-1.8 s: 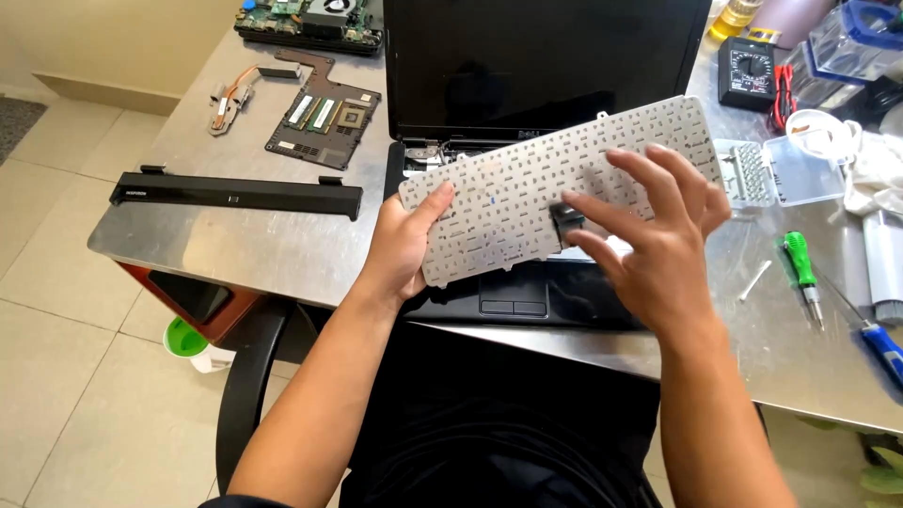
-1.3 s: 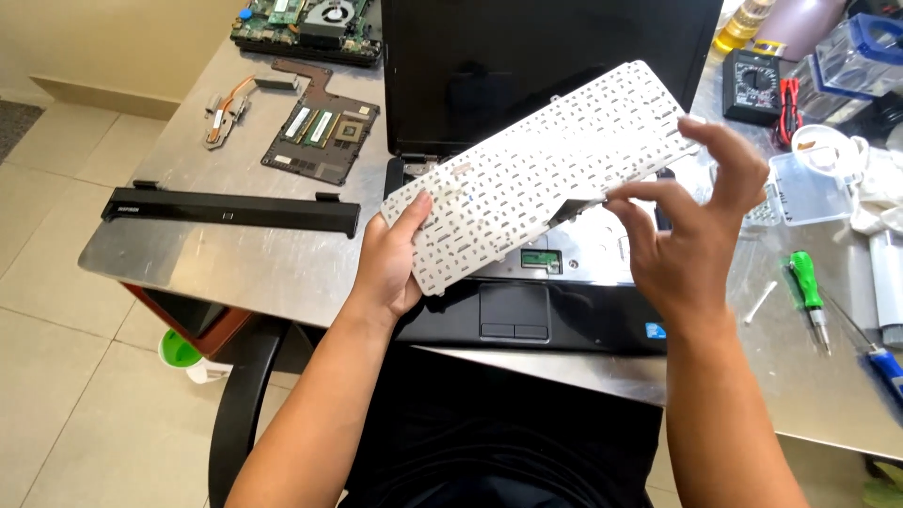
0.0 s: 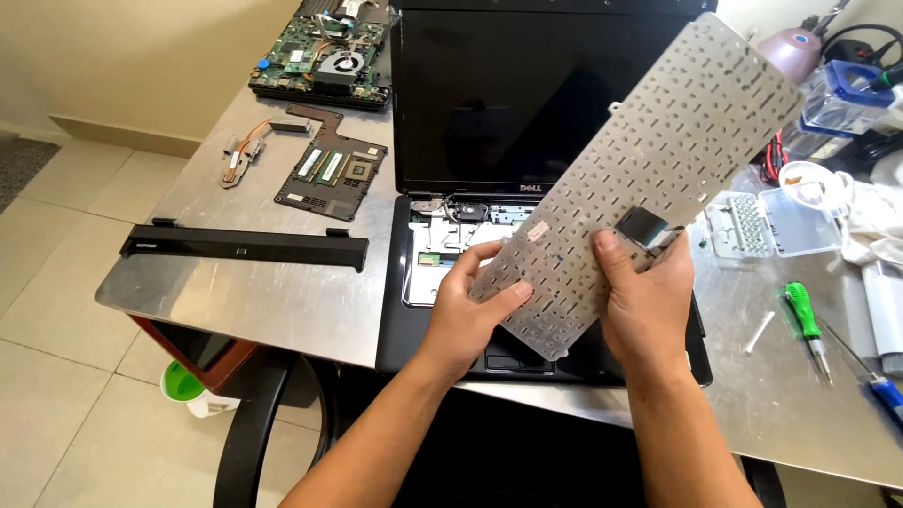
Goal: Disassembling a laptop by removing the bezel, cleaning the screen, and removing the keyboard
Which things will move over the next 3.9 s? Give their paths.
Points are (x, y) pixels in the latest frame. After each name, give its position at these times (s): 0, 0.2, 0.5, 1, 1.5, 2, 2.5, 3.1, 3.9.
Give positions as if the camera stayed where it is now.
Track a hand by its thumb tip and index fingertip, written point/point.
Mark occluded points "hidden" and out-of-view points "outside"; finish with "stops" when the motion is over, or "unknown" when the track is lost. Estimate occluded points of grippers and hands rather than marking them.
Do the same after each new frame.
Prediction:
black laptop keyboard with silver back: (638, 186) (680, 152) (519, 246) (532, 254) (563, 260) (552, 297) (478, 263) (240, 255) (261, 247)
left hand: (529, 290)/(509, 247) (516, 266)/(490, 221) (347, 267)/(497, 203) (394, 267)/(438, 243) (436, 252)/(450, 245) (448, 279)/(421, 230) (342, 223)/(334, 199) (108, 234)/(108, 216) (180, 234)/(170, 213)
right hand: (602, 223)/(641, 206) (608, 230)/(633, 228) (588, 264)/(529, 241) (582, 305)/(604, 222) (676, 254)/(707, 207) (677, 277)/(687, 246) (597, 258)/(593, 219) (334, 319)/(291, 232) (303, 305)/(306, 237)

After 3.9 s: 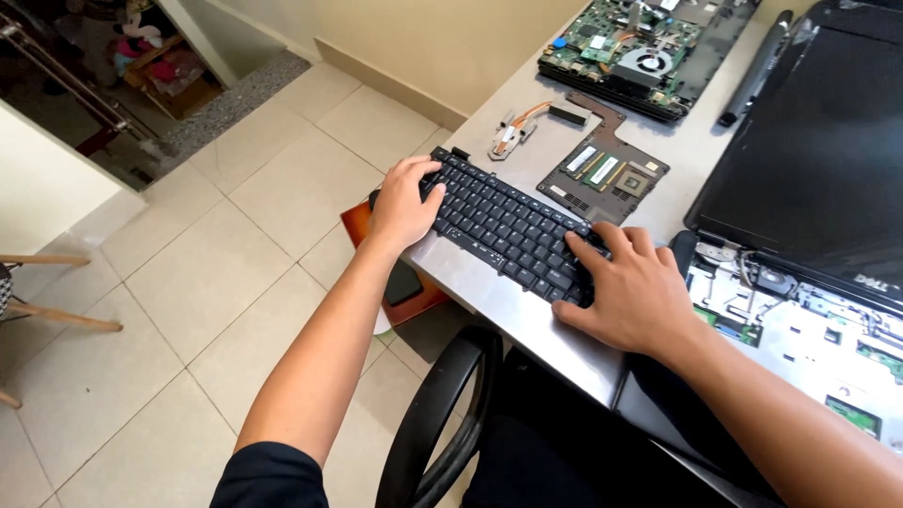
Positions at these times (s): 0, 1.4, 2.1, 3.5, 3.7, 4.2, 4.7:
black laptop keyboard with silver back: (511, 229) (573, 275) stops
open black Dell laptop: (835, 299) (821, 318) (834, 329) (814, 346) (805, 342) (790, 334) (785, 328)
left hand: (442, 189)/(440, 166) (689, 305)/(664, 256) (757, 493)/(758, 373) (733, 475)/(749, 412) (739, 477)/(745, 414) (740, 451)/(750, 400) (721, 370)/(728, 325)
right hand: (549, 308)/(568, 239) outside outside outside outside outside outside

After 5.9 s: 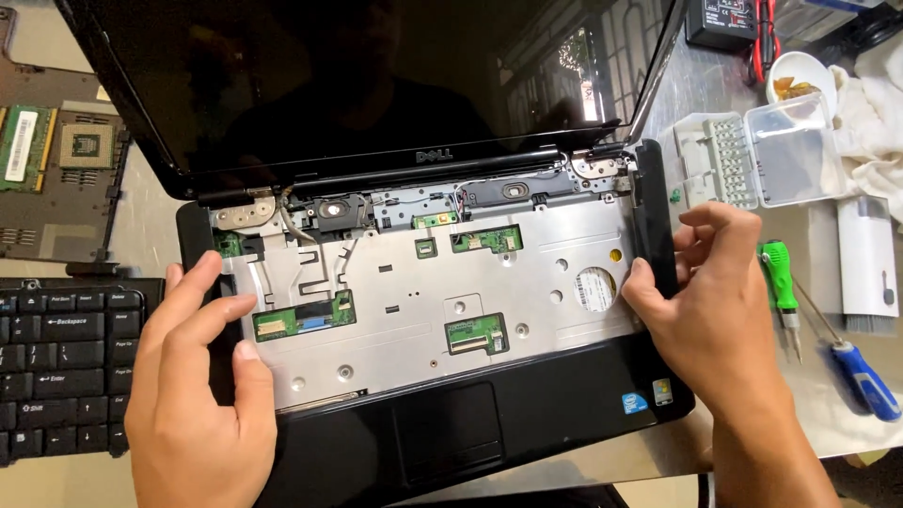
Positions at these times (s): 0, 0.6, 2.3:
left hand: (234, 344)/(246, 304) (235, 343)/(246, 301) (200, 334)/(199, 300)
right hand: (638, 271)/(693, 221) (634, 269)/(664, 225) (836, 176)/(875, 130)

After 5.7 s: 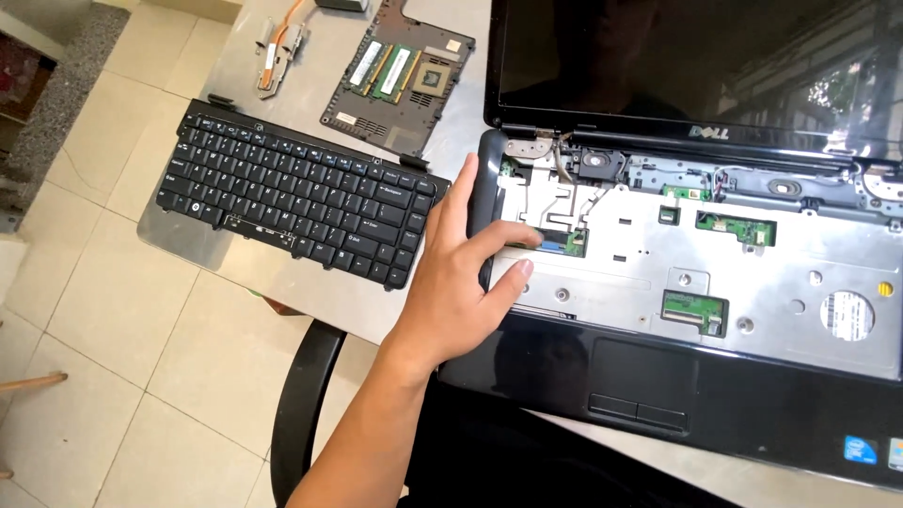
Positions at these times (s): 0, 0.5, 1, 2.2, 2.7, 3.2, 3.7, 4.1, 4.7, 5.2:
blue-handled screwdriver: hidden hidden (823, 258) (730, 307) (724, 305) (736, 299) (729, 344) (721, 342) (721, 341) (711, 333)
left hand: (522, 266)/(537, 250) (532, 267)/(547, 270) (514, 253)/(510, 199) (515, 255)/(543, 244) (519, 259)/(544, 250) (508, 258)/(525, 229) (491, 257)/(505, 207) (472, 254)/(489, 211) (494, 244)/(495, 205) (488, 255)/(502, 208)

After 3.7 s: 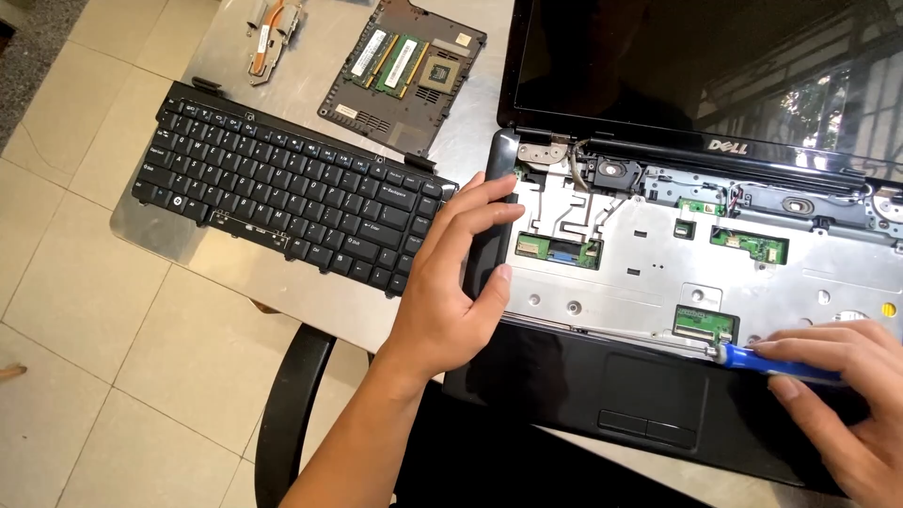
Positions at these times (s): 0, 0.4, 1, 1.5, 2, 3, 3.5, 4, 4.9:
left hand: (502, 265)/(521, 214) (482, 261)/(504, 217) (506, 252)/(508, 210) (498, 262)/(515, 214) (476, 260)/(498, 217) (478, 251)/(500, 213) (478, 257)/(502, 221) (464, 255)/(496, 229) (504, 276)/(523, 254)
right hand: (773, 379)/(762, 347) (758, 373)/(741, 341) (753, 374)/(743, 338) (688, 322)/(682, 302) (583, 276)/(586, 259) (564, 253)/(538, 238) (594, 253)/(535, 250) (584, 269)/(536, 248) (584, 264)/(547, 253)

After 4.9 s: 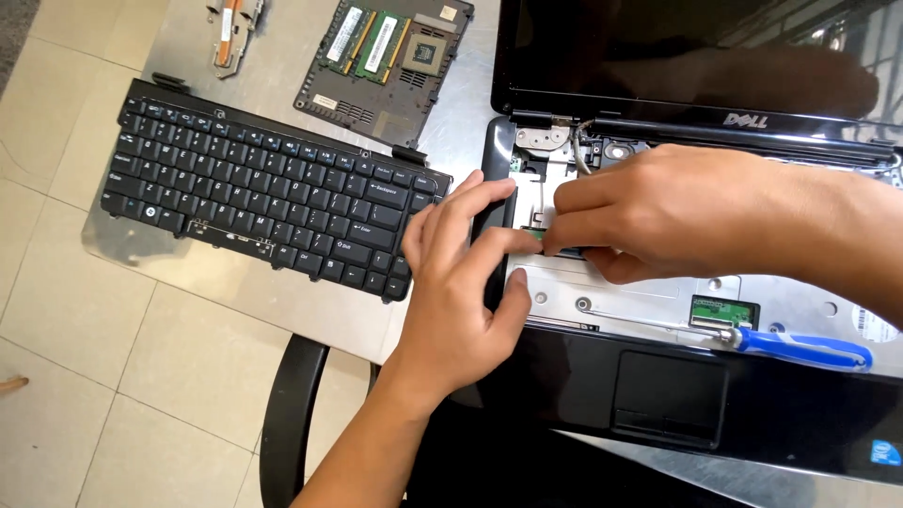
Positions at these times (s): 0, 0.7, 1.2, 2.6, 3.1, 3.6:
blue-handled screwdriver: (745, 340) (745, 340) (745, 340) (781, 287) (732, 280) (728, 261)
left hand: (514, 278)/(534, 253) (530, 294)/(524, 226) (508, 292)/(515, 230) (529, 289)/(537, 248) stops
right hand: (598, 257)/(557, 247) (583, 238)/(581, 240) (578, 241)/(560, 241) (799, 306)/(774, 257) (746, 305)/(721, 265) (745, 263)/(721, 280)

